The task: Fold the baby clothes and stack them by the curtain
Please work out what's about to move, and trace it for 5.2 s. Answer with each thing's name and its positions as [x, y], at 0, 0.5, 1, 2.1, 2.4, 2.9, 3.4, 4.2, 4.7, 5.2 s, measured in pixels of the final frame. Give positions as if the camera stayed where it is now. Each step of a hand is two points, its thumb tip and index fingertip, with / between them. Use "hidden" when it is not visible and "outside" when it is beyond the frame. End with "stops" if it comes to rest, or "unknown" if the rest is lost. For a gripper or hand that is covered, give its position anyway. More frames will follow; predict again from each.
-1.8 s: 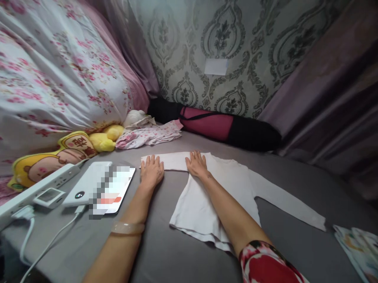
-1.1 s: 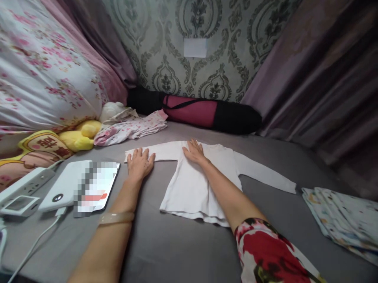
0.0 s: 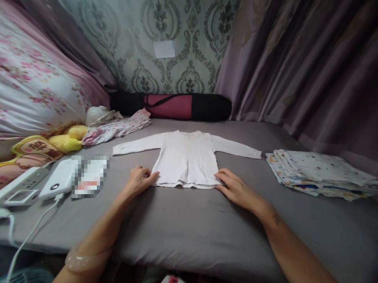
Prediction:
left hand: [158, 172]/[151, 180] [156, 173]/[155, 167] [153, 176]/[153, 177] [224, 184]/[220, 188] [225, 185]/[222, 189] [229, 200]/[230, 197] [190, 157]/[193, 159] [154, 159]/[155, 163] [158, 160]/[158, 165] [153, 161]/[151, 163]
right hand: [218, 186]/[212, 179] [225, 183]/[213, 184] [228, 186]/[220, 191] [220, 148]/[216, 150] [220, 148]/[217, 150] [195, 148]/[198, 142] [194, 169]/[192, 158] [159, 148]/[158, 150] [155, 145]/[154, 144] [156, 141]/[154, 141]

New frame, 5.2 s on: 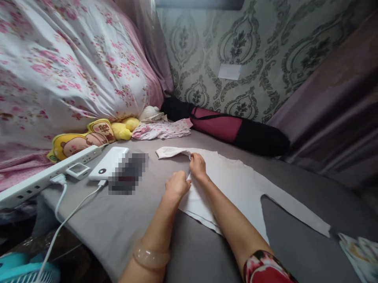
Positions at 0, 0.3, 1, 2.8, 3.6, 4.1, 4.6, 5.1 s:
left hand: [188, 181]/[184, 180] [188, 189]/[185, 188] [176, 179]/[176, 184] unknown
right hand: [194, 157]/[190, 156] [203, 161]/[199, 157] [183, 185]/[189, 172] [178, 206]/[184, 189] [178, 207]/[186, 189] outside/[168, 264] [239, 220]/[238, 203] [238, 221]/[237, 203]

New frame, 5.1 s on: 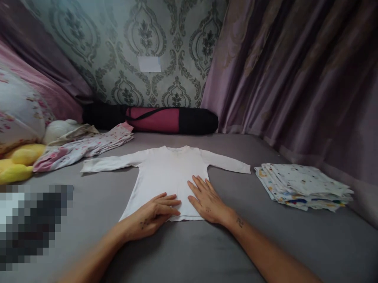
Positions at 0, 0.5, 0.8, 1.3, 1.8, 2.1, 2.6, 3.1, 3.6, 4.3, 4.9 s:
left hand: [173, 217]/[183, 216] [168, 202]/[171, 201] [159, 194]/[159, 181] [159, 192]/[159, 180] [159, 191]/[159, 181] [159, 191]/[159, 180] [159, 192]/[158, 180] [157, 194]/[159, 182] [155, 195]/[158, 183] [157, 194]/[158, 183] [180, 167]/[179, 168]
right hand: [189, 197]/[188, 182] [189, 198]/[188, 183] [189, 198]/[188, 182] [189, 198]/[188, 182] [189, 198]/[188, 182] [189, 198]/[188, 183] [190, 198]/[189, 183] [194, 203]/[190, 186] [235, 167]/[229, 169] [243, 165]/[242, 163] [235, 140]/[236, 142]

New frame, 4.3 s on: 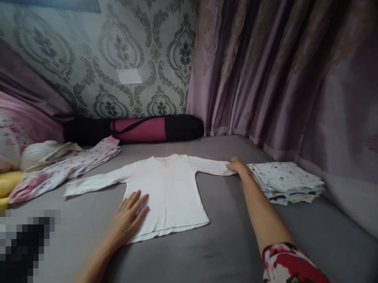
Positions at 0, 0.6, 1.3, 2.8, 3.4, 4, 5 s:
left hand: [145, 208]/[147, 196] [166, 179]/[166, 179] [192, 168]/[188, 160] [154, 156]/[160, 160] [155, 164]/[154, 163] [150, 168]/[154, 165] [147, 198]/[146, 188]
right hand: [229, 168]/[228, 165] [219, 145]/[219, 146] unknown

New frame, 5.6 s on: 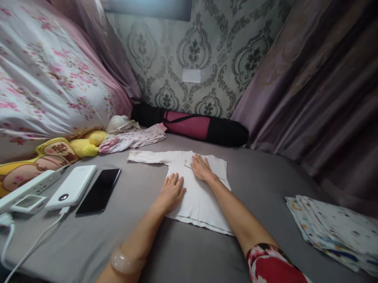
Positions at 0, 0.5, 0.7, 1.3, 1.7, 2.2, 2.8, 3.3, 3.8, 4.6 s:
white long-sleeved baby shirt: [198, 189] [198, 189] [198, 189] [198, 189] [198, 189] [196, 187] [191, 184] [195, 187] stops
left hand: [184, 189]/[183, 179] [184, 189]/[183, 179] [184, 189]/[183, 179] [176, 178]/[179, 177] [166, 169]/[170, 167] [171, 175]/[172, 169] [169, 174]/[171, 167] [169, 174]/[173, 167] [168, 176]/[176, 170] [167, 178]/[175, 169]
right hand: [192, 164]/[193, 157] [184, 163]/[186, 157] [185, 156]/[186, 155] [184, 157]/[188, 153] [175, 153]/[174, 149] [133, 152]/[132, 150] [144, 128]/[147, 142] [186, 141]/[185, 139] [208, 157]/[208, 156] [183, 152]/[181, 153]

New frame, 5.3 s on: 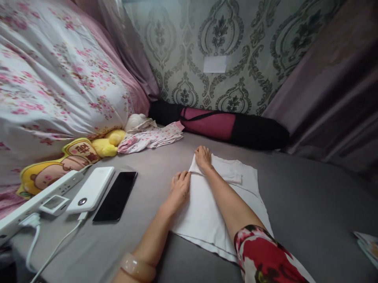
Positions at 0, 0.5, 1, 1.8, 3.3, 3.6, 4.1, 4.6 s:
left hand: [186, 185]/[191, 173] [188, 182]/[192, 175] [187, 182]/[192, 175] [194, 188]/[196, 179] [193, 191]/[194, 183] [184, 202]/[182, 190] [181, 228]/[181, 207] [173, 226]/[179, 217]
right hand: [196, 151]/[196, 151] [196, 157]/[196, 151] [191, 164]/[192, 156] [211, 173]/[215, 165] [242, 247]/[236, 219] outside/[247, 266] outside outside/[272, 276]

